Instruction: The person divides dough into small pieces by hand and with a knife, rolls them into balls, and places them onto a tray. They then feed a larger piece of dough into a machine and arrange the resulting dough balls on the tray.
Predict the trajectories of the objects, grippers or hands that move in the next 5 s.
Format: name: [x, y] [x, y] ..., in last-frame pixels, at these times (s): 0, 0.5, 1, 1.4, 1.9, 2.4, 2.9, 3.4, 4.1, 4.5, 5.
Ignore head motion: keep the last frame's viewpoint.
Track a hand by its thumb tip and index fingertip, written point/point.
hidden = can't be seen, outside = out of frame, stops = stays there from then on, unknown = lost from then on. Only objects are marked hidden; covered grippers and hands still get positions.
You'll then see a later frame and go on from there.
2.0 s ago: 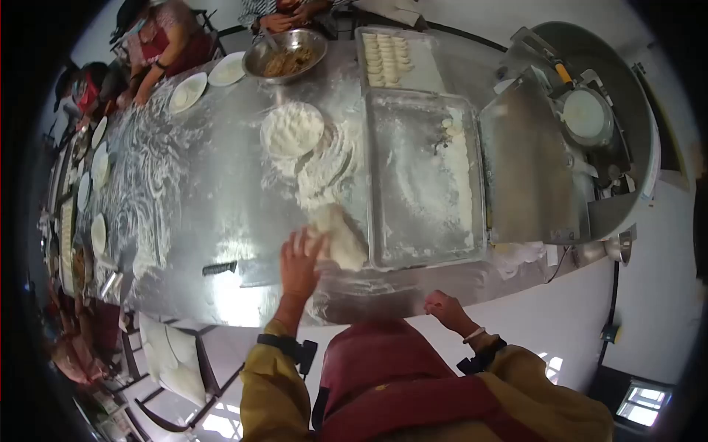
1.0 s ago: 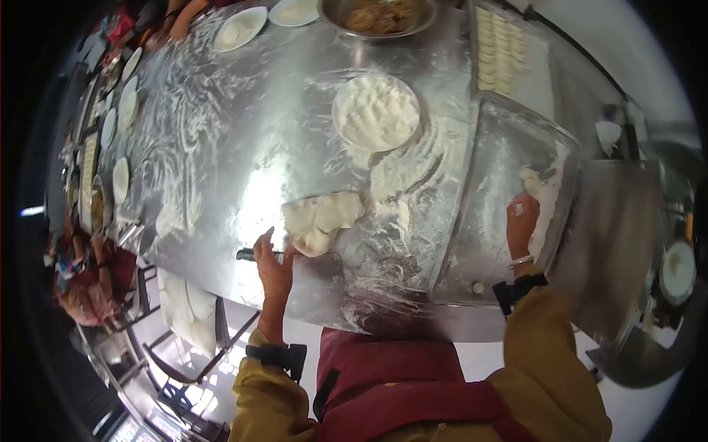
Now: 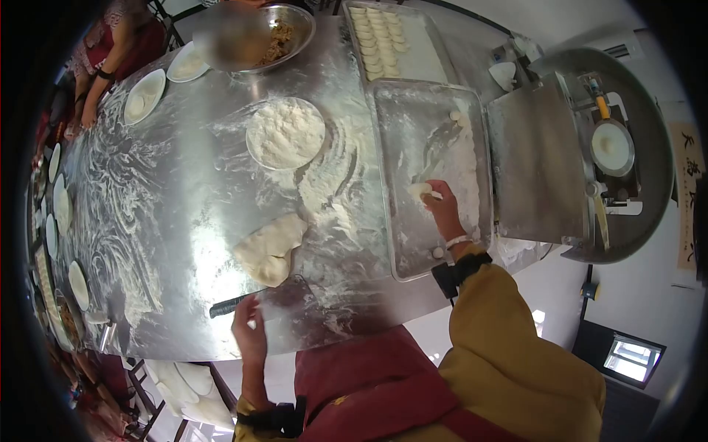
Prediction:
large lump of dough: [270, 250] [270, 250] [270, 250] [270, 250] [270, 250] [265, 255] [222, 262] [237, 257] [217, 229] stops
clump of small dough balls: [423, 191] [422, 230] [428, 223] [438, 225] [331, 258] [227, 259] hidden hidden hidden hidden hidden
left hand: [258, 311]/[253, 296] [423, 232]/[422, 222] [440, 227]/[434, 217] [432, 219]/[434, 222] [335, 263]/[334, 255] [227, 265]/[226, 259] [192, 280]/[186, 270] [213, 255]/[214, 245] [254, 169]/[251, 148] [293, 151]/[294, 135] [463, 139]/[472, 131]
right hand: [422, 197]/[426, 185] [441, 232]/[436, 218] [449, 226]/[440, 227] [458, 222]/[452, 225] [427, 229]/[428, 210] [279, 256]/[274, 221] [229, 275]/[213, 266] [224, 260]/[219, 242] [392, 251]/[393, 252] [448, 257]/[447, 263] [448, 257]/[444, 262]

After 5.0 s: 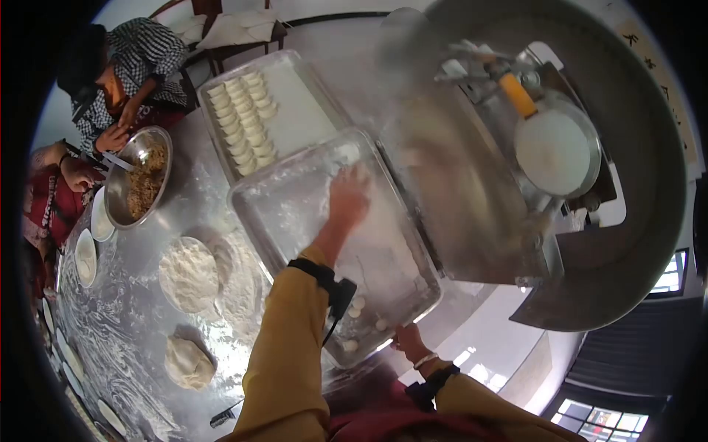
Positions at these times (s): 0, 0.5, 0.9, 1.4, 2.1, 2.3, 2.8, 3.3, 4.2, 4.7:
bunch of small dough balls: [352, 175] [351, 300] [352, 326] [365, 327] [366, 320] [359, 318] [353, 324] [352, 319] [367, 326] [367, 326]
left hand: [362, 195]/[370, 179] [342, 300]/[343, 289] [333, 322]/[330, 303] [353, 323]/[351, 314] [349, 326]/[353, 324] [338, 324]/[346, 324] [330, 322]/[322, 304] [342, 318]/[337, 296] [216, 395]/[204, 382] [165, 369]/[158, 358]
right hand: [395, 323]/[394, 329] [407, 328]/[408, 326] [356, 326]/[355, 300] [382, 311]/[373, 309] [384, 309]/[374, 313] [382, 316]/[374, 318] [390, 313]/[388, 300] [377, 334]/[372, 320] [280, 359]/[271, 350] [170, 367]/[162, 353]

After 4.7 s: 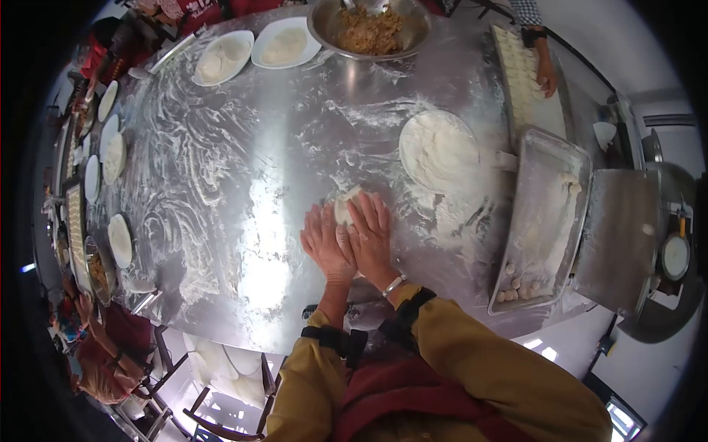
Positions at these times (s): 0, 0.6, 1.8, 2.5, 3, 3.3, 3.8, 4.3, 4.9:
large lump of dough: [347, 214] [363, 238] [351, 225] stops
bunch of small dough balls: [518, 287] [518, 287] [518, 287] [518, 287] [518, 287] [518, 287] [518, 287] [527, 279] [534, 283]
left hand: [343, 226]/[328, 208] [356, 243]/[345, 219] [359, 235]/[346, 196] [455, 168]/[469, 142] [534, 185]/[535, 182] [562, 240]/[568, 237] [531, 265]/[542, 255] [542, 293]/[540, 278] [556, 281]/[552, 272]
right hand: [350, 227]/[349, 205] [362, 199]/[361, 183] [361, 209]/[359, 189] [523, 314]/[521, 315] [506, 311]/[513, 304] [519, 298]/[514, 297] [550, 286]/[554, 283] [545, 289]/[545, 275] [564, 285]/[560, 273]

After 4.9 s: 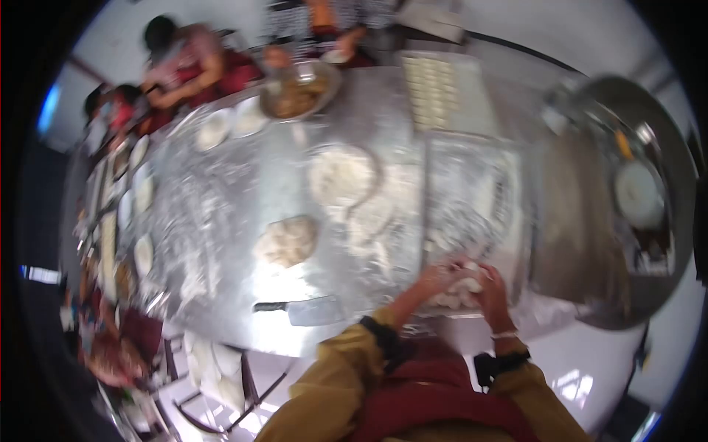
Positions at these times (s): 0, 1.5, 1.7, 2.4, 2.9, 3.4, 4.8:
bunch of small dough balls: [462, 283] [442, 268] [444, 282] [436, 277] [449, 284] stops
left hand: [469, 272]/[467, 264] [431, 266]/[431, 251] [452, 268]/[454, 258] [448, 274]/[448, 261] [286, 254]/[277, 226] [279, 248]/[269, 223] [425, 218]/[422, 202]
right hand: [476, 274]/[476, 264] [447, 266]/[452, 257] [456, 272]/[452, 269] [451, 280]/[445, 268] [402, 287]/[398, 271] [283, 248]/[279, 214] [509, 211]/[523, 203]

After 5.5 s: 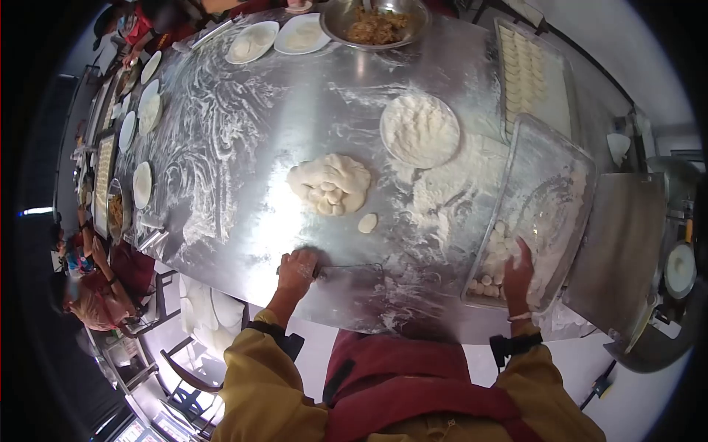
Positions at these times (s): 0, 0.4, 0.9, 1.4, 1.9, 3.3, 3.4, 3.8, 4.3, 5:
large lump of dough: [330, 183] [330, 183] [326, 219] [325, 227] [325, 227] [425, 292] [424, 291] [431, 295] stops
cleaver with black handle: [340, 277] [332, 298] [297, 232] [314, 250] [318, 222] [248, 255] stops
smaller lump of dough: hidden hidden hidden hidden [292, 213] [393, 233] [398, 229] [339, 229] [353, 210] [395, 209]
left hand: [312, 276]/[314, 257] [304, 311]/[306, 297] [265, 273]/[261, 267] [292, 268]/[290, 260] [304, 242]/[300, 233] [400, 249]/[409, 236] [411, 244]/[422, 234] [361, 245]/[371, 230] [350, 197]/[350, 195] [391, 194]/[394, 191]
right hand: [511, 259]/[518, 238] [326, 163]/[342, 137] [318, 244]/[313, 239] [261, 204]/[250, 181] [281, 187]/[272, 161] [427, 305]/[447, 289] [427, 301]/[449, 285] [384, 260]/[399, 236] [360, 200]/[360, 197] [403, 197]/[411, 188]

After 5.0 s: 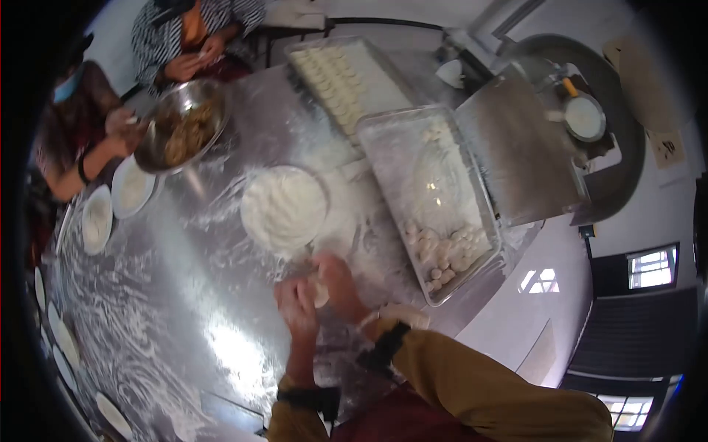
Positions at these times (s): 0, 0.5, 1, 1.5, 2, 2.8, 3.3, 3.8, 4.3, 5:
smaller lump of dough: [316, 292] [331, 316] [331, 316] [331, 316] [330, 316] [384, 268] [510, 296] [659, 178] hidden hidden
bunch of small dough balls: [445, 252] [445, 252] [445, 252] [445, 252] [445, 252] [445, 252] [445, 252] [445, 252] [445, 252] [430, 249]
left hand: [304, 286]/[303, 279] [312, 294]/[304, 275] [309, 187]/[311, 177] [463, 219]/[466, 209] [335, 335]/[317, 300] [389, 286]/[374, 270] [509, 300]/[498, 282] [562, 277]/[553, 259] [466, 342]/[452, 334] [375, 366]/[365, 354]
right hand: [315, 277]/[314, 264] [391, 316]/[385, 297] [481, 278]/[477, 275] [488, 240]/[491, 229] [443, 237]/[450, 210] [485, 309]/[483, 291] [527, 307]/[522, 273] [663, 191]/[666, 182] [588, 277]/[589, 270] [451, 243]/[447, 225]

